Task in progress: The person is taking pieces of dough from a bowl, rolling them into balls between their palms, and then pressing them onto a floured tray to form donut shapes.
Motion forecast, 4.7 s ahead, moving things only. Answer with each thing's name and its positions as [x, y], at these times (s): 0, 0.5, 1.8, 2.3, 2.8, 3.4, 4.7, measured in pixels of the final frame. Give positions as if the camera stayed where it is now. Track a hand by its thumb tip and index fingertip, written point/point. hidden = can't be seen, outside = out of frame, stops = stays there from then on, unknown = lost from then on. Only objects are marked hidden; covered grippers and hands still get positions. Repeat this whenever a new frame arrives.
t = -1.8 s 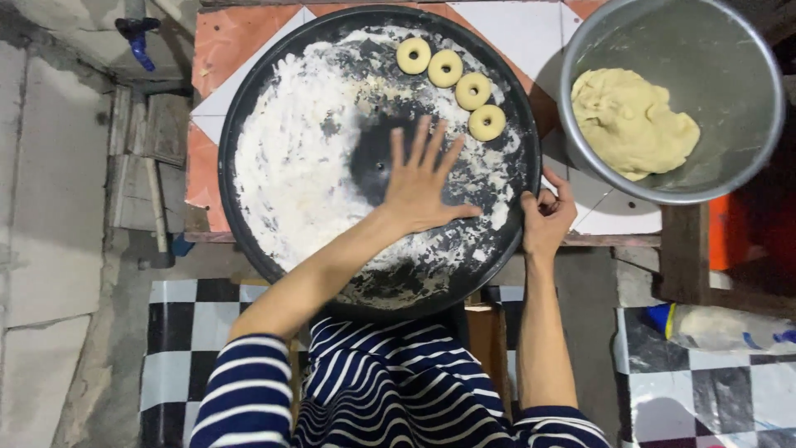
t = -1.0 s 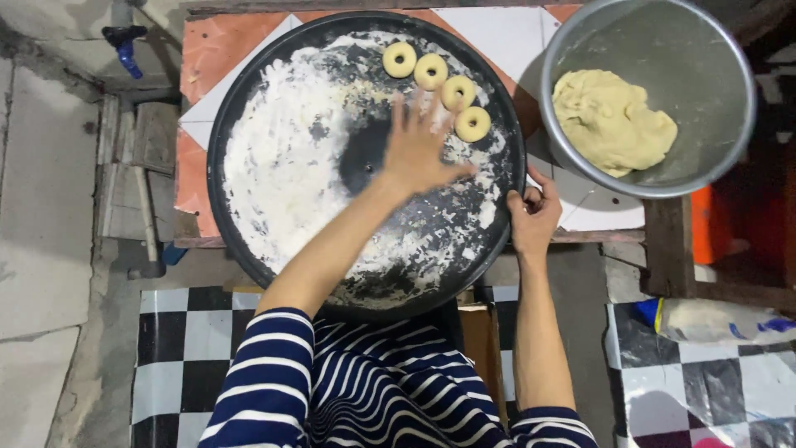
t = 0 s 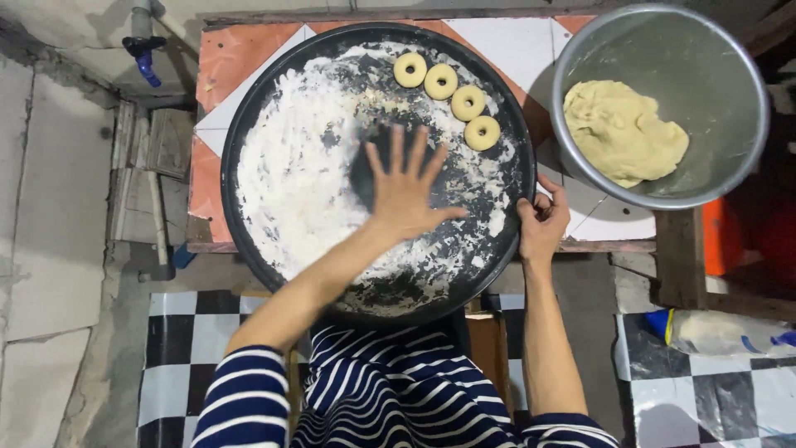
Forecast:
small dough ball: hidden hidden hidden hidden [384, 179] [378, 169] [407, 170]
left hand: [473, 213]/[445, 145] [435, 183]/[398, 114] [478, 217]/[457, 147] [445, 210]/[419, 133] [429, 192]/[396, 120] [422, 173]/[385, 103] [262, 134]/[221, 105]

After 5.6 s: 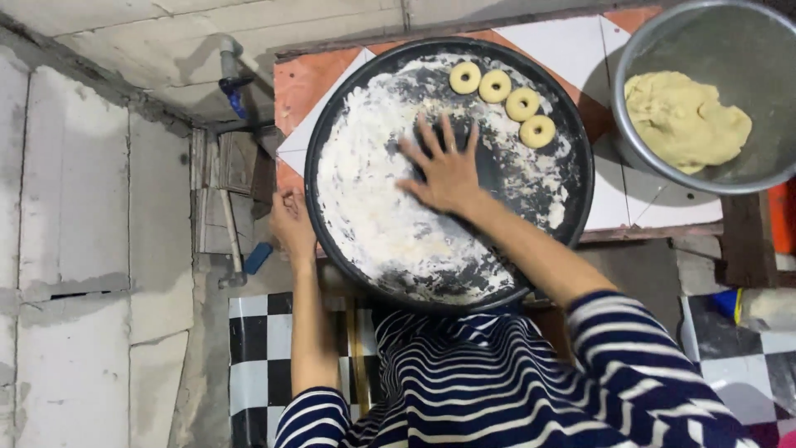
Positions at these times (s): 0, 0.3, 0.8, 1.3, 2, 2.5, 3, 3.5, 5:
right hand: [393, 181]/[397, 138] [417, 214]/[409, 167] [391, 224]/[377, 182] [399, 189]/[379, 161] [456, 167]/[443, 117] [464, 180]/[438, 129] [419, 198]/[422, 139] [410, 202]/[407, 163] [399, 219]/[388, 173]

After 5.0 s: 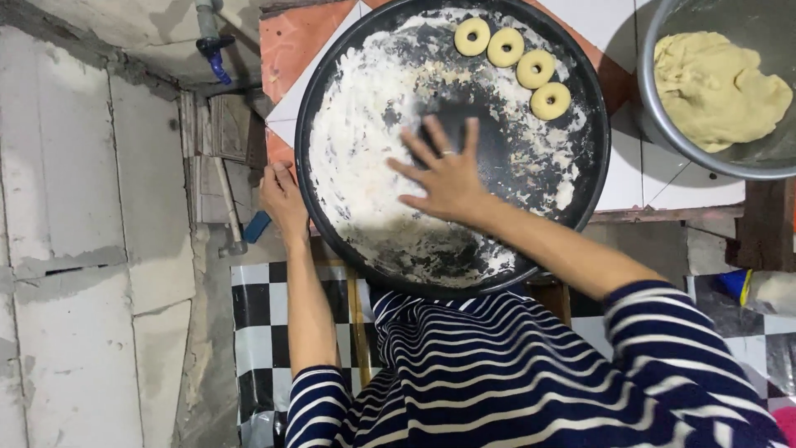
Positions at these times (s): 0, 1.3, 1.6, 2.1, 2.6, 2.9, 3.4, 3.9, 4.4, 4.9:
right hand: [395, 204]/[385, 154] [413, 132]/[417, 88] [382, 202]/[368, 161] [392, 203]/[381, 159] [418, 189]/[413, 146] [395, 131]/[399, 88] [372, 152]/[370, 110] [371, 196]/[358, 155] [411, 194]/[406, 155] [438, 150]/[445, 97]

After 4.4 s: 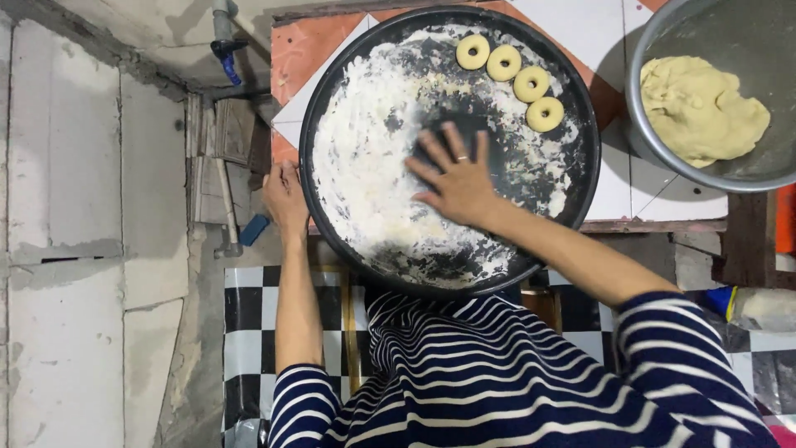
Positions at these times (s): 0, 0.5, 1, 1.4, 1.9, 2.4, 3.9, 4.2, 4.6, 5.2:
left hand: [281, 160]/[296, 170] [285, 165]/[297, 170] [285, 165]/[296, 179] [283, 163]/[293, 172] [319, 129]/[314, 114] [503, 136]/[478, 90] [550, 175]/[531, 104] [497, 179]/[467, 113] [497, 130]/[457, 75] [483, 145]/[450, 78]
right hand: [410, 195]/[406, 158] [438, 152]/[446, 104] [406, 125]/[418, 79] [374, 194]/[366, 152] [585, 153]/[590, 174] [585, 169]/[598, 149] [583, 167]/[595, 148] [582, 167]/[598, 146] [584, 168]/[599, 150] [587, 168]/[596, 154]

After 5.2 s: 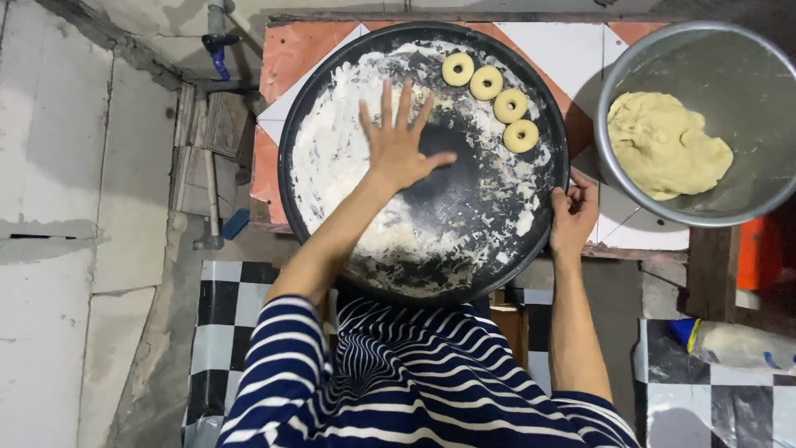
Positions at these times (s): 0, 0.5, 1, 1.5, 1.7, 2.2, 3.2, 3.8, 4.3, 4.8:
small dough ball: hidden hidden hidden hidden hidden [423, 183] hidden [402, 212] hidden hidden
left hand: [460, 157]/[432, 90] [473, 145]/[439, 83] [505, 161]/[488, 98] [519, 184]/[510, 116] [468, 150]/[440, 100] [437, 187]/[444, 152] [346, 158]/[408, 111] [340, 169]/[406, 144] [390, 175]/[415, 133] [414, 194]/[445, 155]
right hand: [559, 188]/[570, 175] [559, 188]/[568, 175] [559, 188]/[570, 174] [559, 188]/[574, 174] [557, 189]/[572, 175] [556, 188]/[571, 174] [363, 220]/[402, 147] [373, 208]/[391, 131] [348, 227]/[370, 155] [407, 196]/[433, 128]

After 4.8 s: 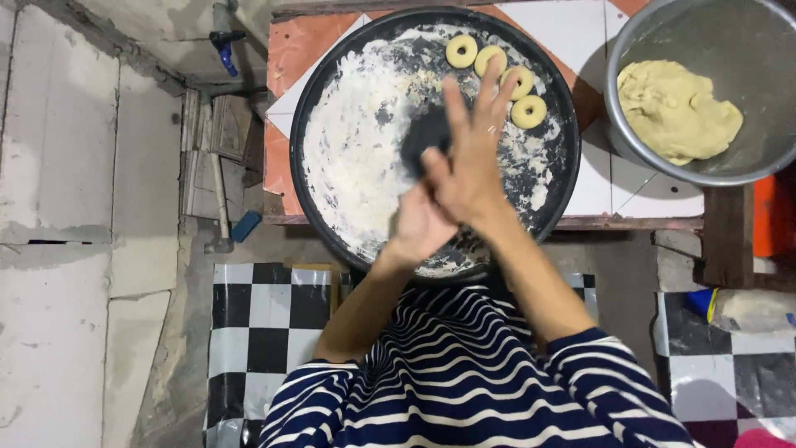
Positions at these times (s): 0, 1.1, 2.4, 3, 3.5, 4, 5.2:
small dough ball: hidden [436, 185] hidden hidden hidden hidden [413, 207]
left hand: [428, 163]/[456, 125] [413, 179]/[423, 120] [343, 214]/[370, 144] [365, 164]/[414, 113] [357, 195]/[372, 124] [376, 171]/[398, 112] [411, 191]/[417, 186]
right hand: [425, 159]/[448, 87] [413, 159]/[439, 94] [371, 203]/[402, 124] [338, 262]/[345, 183] [378, 183]/[408, 105] [370, 238]/[395, 141] [525, 138]/[515, 112]

